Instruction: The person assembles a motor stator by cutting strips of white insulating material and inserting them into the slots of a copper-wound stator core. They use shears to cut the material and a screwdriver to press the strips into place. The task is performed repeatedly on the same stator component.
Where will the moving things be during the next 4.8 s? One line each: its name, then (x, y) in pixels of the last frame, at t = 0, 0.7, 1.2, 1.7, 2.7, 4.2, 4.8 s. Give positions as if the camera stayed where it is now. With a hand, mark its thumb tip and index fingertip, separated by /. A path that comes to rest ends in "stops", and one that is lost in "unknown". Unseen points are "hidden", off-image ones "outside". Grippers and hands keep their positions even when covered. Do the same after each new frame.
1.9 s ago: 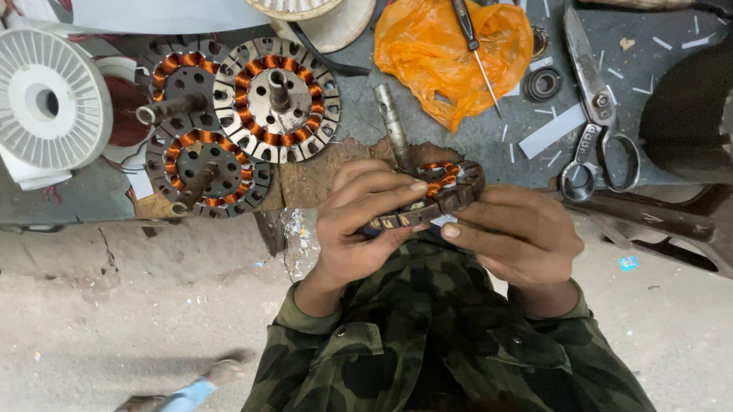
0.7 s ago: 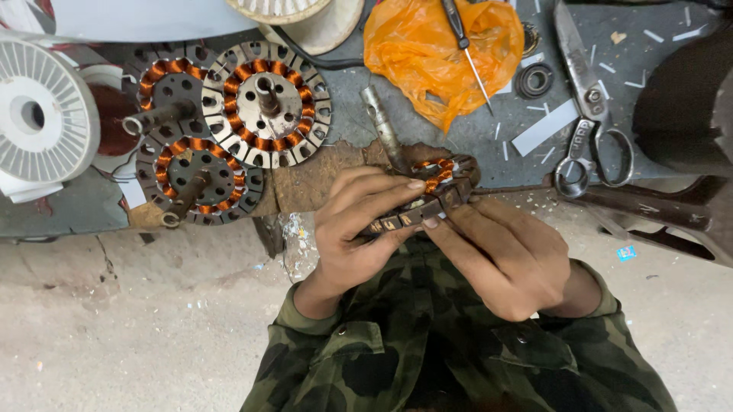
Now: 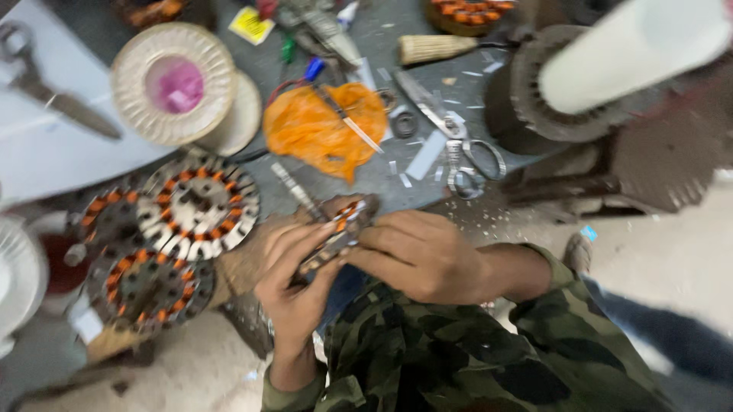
copper-wound stator with shaft: (336, 238) (324, 238) (325, 235) (354, 263) (347, 258) (354, 252) (353, 255)
left hand: (343, 258)/(326, 228) (310, 253)/(296, 229) (316, 248)/(300, 226) (373, 284)/(325, 243) (373, 282)/(332, 237) (371, 272)/(340, 253) (368, 277)/(330, 261)
right hand: (373, 267)/(351, 248) (362, 266)/(352, 246) (362, 256)/(352, 240) (367, 269)/(357, 235) (371, 260)/(386, 230) (372, 249)/(384, 223) (378, 255)/(390, 236)

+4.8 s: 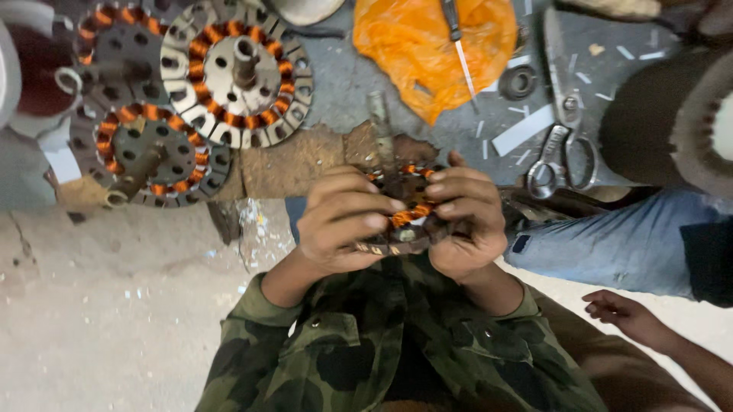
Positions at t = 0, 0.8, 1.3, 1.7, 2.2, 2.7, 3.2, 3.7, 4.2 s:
copper-wound stator with shaft: (401, 209) (366, 191) (394, 179) (399, 175) (406, 177) (407, 177) (395, 151) (390, 148) (405, 150)
black-handled screwdriver: (457, 40) (461, 46) (615, 168) (539, 195) (528, 216) (540, 207) (611, 174) (477, 81) (477, 81)
large metal shears: (568, 110) (568, 110) (568, 110) (568, 110) (568, 110) (568, 110) (568, 110) (568, 110) (581, 119)
left hand: (406, 238)/(379, 209) (371, 189)/(353, 163) (404, 205)/(392, 142) (412, 204)/(406, 148) (419, 192)/(411, 152) (416, 194)/(408, 158) (408, 164)/(394, 122) (374, 159)/(336, 128) (473, 207)/(506, 169)
right hand: (426, 220)/(446, 205) (469, 87)/(479, 78) (566, 155)/(595, 141) (493, 183)/(552, 167) (485, 194)/(533, 194) (502, 189)/(540, 190) (529, 141)/(556, 137) (584, 132)/(605, 115) (567, 189)/(617, 135)

